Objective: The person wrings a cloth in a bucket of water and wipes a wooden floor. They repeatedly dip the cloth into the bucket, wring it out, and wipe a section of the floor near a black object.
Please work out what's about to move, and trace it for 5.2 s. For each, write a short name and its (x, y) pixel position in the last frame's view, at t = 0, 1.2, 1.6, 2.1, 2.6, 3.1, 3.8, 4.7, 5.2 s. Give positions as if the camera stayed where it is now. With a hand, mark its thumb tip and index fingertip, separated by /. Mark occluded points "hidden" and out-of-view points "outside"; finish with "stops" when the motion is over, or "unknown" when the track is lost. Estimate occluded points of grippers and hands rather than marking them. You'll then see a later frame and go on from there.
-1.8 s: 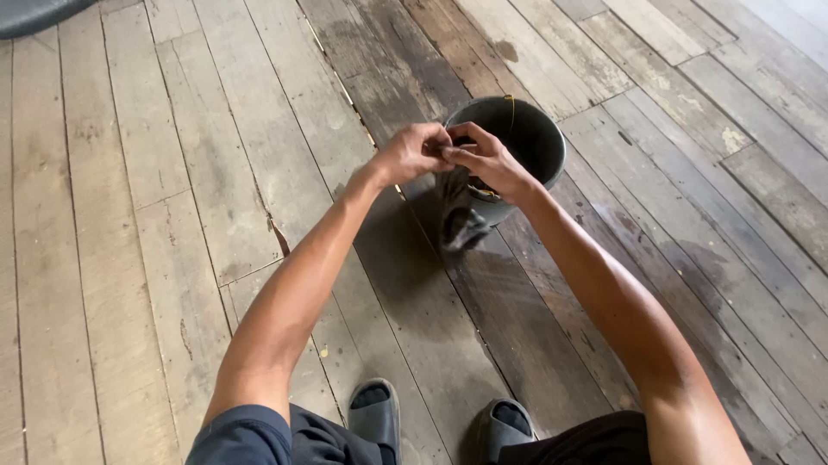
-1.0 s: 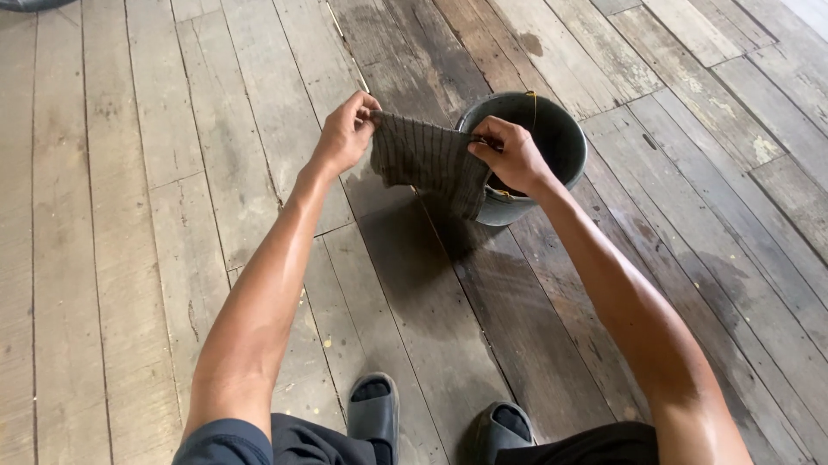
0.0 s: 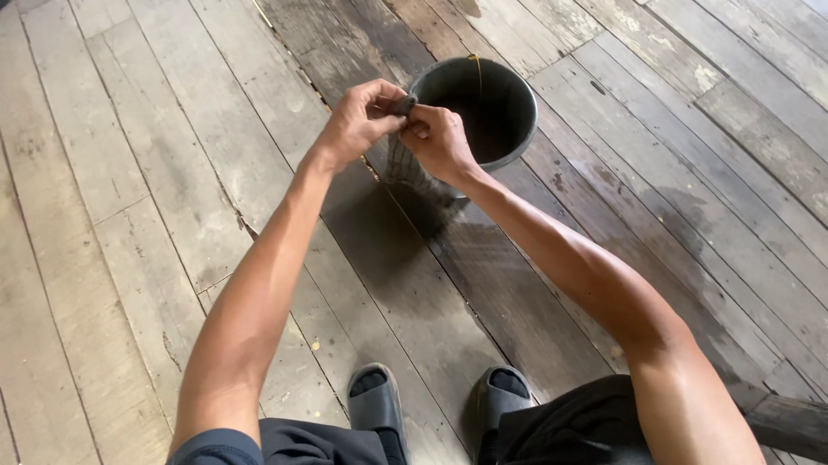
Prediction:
dark grey striped cloth: (409, 163) (395, 110) (403, 148) (401, 195) (414, 191) (454, 214) (425, 211) (417, 233) (440, 283)
left hand: (406, 120)/(409, 104) (358, 87)/(340, 55) (365, 162)/(367, 137) (363, 197)/(361, 191) (372, 193)/(377, 183) (395, 209)/(408, 206) (384, 221)/(385, 212) (422, 266)/(413, 240) (463, 338)/(443, 302)
right hand: (407, 134)/(421, 138) (438, 103)/(441, 74) (444, 160)/(435, 124) (441, 178)/(442, 172) (467, 174)/(454, 168) (505, 202)/(499, 199) (457, 205)/(461, 212) (429, 250)/(413, 233) (449, 312)/(439, 285)

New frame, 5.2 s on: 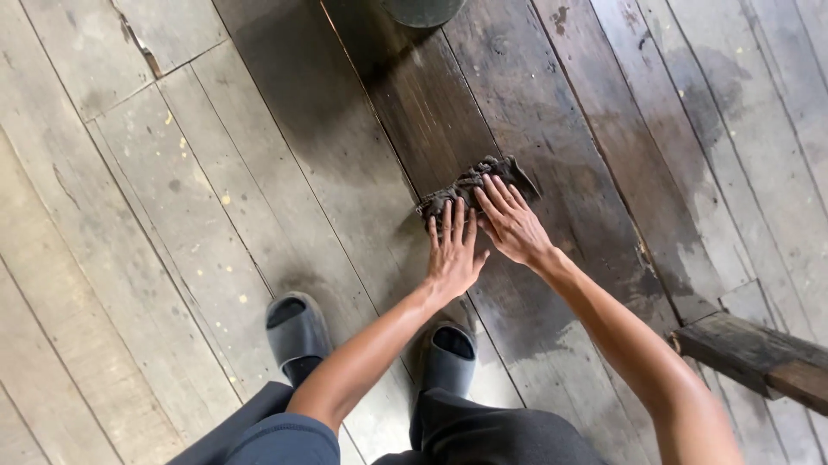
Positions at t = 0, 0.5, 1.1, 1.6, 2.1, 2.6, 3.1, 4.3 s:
dark grey striped cloth: (475, 189) (433, 75) (472, 112) (506, 153) (478, 76) (528, 144) (556, 227) (414, 47)
left hand: (487, 253)/(474, 211) (437, 120)/(427, 82) (482, 163)/(467, 123) (504, 202)/(503, 164) (471, 112)/(472, 72) (512, 186)/(522, 156) (543, 284)/(545, 243) (416, 66)/(404, 34)
right hand: (478, 223)/(473, 190) (436, 95)/(430, 63) (472, 139)/(471, 106) (507, 178)/(506, 145) (481, 97)/(478, 60) (551, 180)/(529, 145) (563, 257)/(556, 232) (427, 73)/(413, 38)

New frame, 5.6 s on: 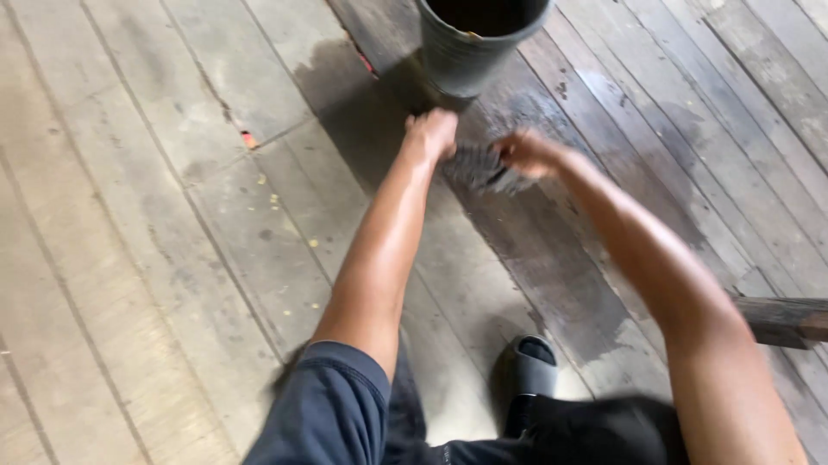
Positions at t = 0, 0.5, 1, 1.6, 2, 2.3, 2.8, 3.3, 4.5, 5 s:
dark grey striped cloth: (481, 168) (456, 115) (453, 111) (531, 54) (513, 88) (514, 89) (517, 92) (512, 49) outside (502, 37)
left hand: (449, 139)/(452, 137) (414, 101)/(423, 99) (426, 89)/(431, 90) (500, 22)/(504, 23) (501, 78)/(503, 82) (483, 107)/(482, 111) (495, 64)/(508, 67) (520, 9)/(525, 3) outside (478, 21)/(491, 15)
right hand: (497, 171)/(489, 163) (486, 96)/(470, 91) (477, 105)/(461, 93) (559, 32)/(549, 32) (527, 86)/(517, 80) (517, 128)/(513, 127) (552, 95)/(540, 96) (539, 26)/(540, 25) unknown

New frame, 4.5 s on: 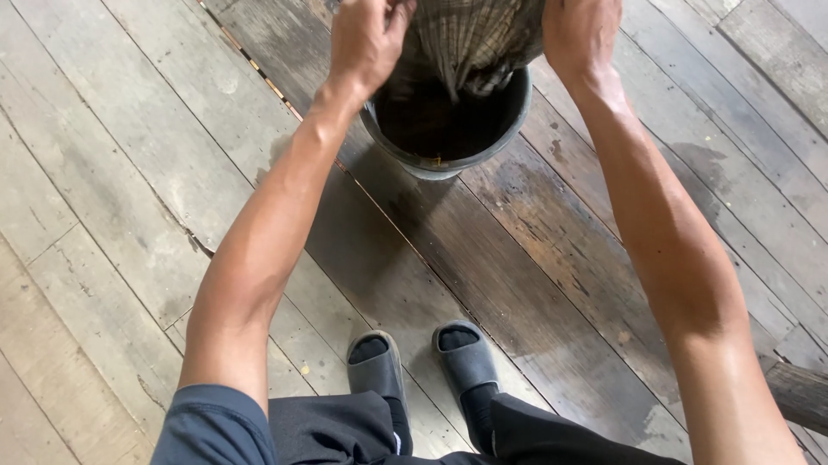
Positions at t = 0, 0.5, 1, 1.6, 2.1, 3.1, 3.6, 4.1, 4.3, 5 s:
dark grey striped cloth: (472, 39) (454, 103) (466, 136) (454, 91) (481, 117) (462, 101) (459, 120) (446, 68) (464, 81) (459, 131)
left hand: (407, 7)/(405, 4) (422, 90)/(437, 78) (447, 129)/(447, 128) (461, 71)/(466, 64) (501, 69)/(485, 64) (439, 11)/outside (362, 60)/(364, 40) (341, 3)/outside (401, 44)/(408, 38) (438, 108)/(449, 106)

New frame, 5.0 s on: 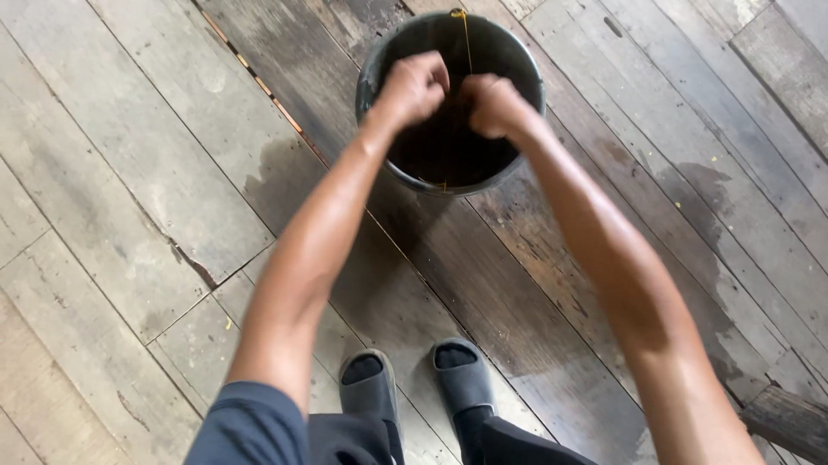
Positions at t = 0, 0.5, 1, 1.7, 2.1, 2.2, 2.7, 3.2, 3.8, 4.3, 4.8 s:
dark grey striped cloth: (453, 114) (444, 110) (458, 89) (468, 125) (471, 141) (466, 144) (426, 139) (428, 117) (446, 91) (441, 51) (440, 60)
left hand: (431, 90)/(443, 87) (425, 62)/(442, 54) (335, 30)/(338, 3) (429, 68)/(448, 52) (483, 112)/(478, 97) (465, 103)/(466, 93) (408, 87)/(414, 78) (392, 73)/(388, 63) (387, 64)/(380, 51) outside (364, 1)/outside
right hand: (482, 121)/(463, 109) (473, 80)/(473, 82) (596, 28)/(585, 26) (517, 99)/(516, 90) (474, 88)/(481, 88) (469, 102)/(471, 100) (464, 143)/(459, 143) (469, 107)/(469, 104) (530, 54)/(525, 32) outside outside

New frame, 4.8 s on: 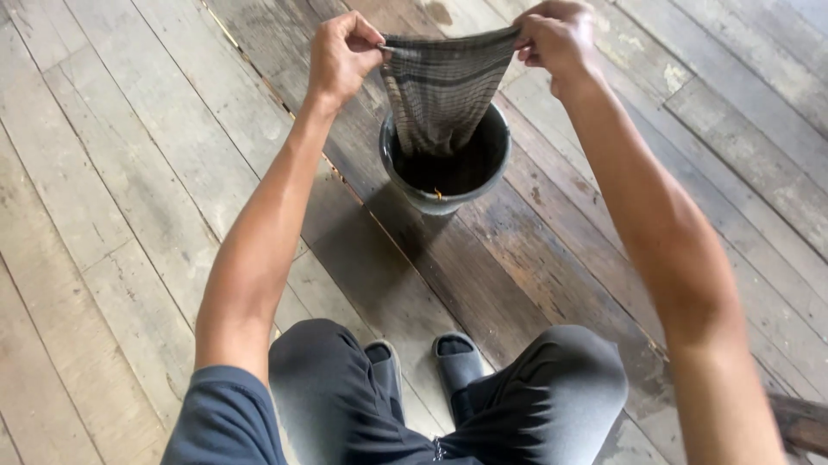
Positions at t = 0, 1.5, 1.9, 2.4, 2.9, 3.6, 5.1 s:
dark grey striped cloth: (442, 88) (452, 158) (451, 146) (448, 107) (450, 154) (460, 160) (454, 168)
left hand: (393, 52)/(380, 42) (412, 152)/(411, 123) (407, 137)/(412, 127) (416, 113)/(388, 76) (415, 153)/(415, 141) (415, 155)/(421, 149) (422, 178)/(429, 156)
right hand: (525, 33)/(513, 29) (495, 137)/(491, 116) (490, 125)/(489, 121) (492, 121)/(496, 79) (485, 146)/(484, 138) (506, 156)/(497, 151) (480, 183)/(479, 160)

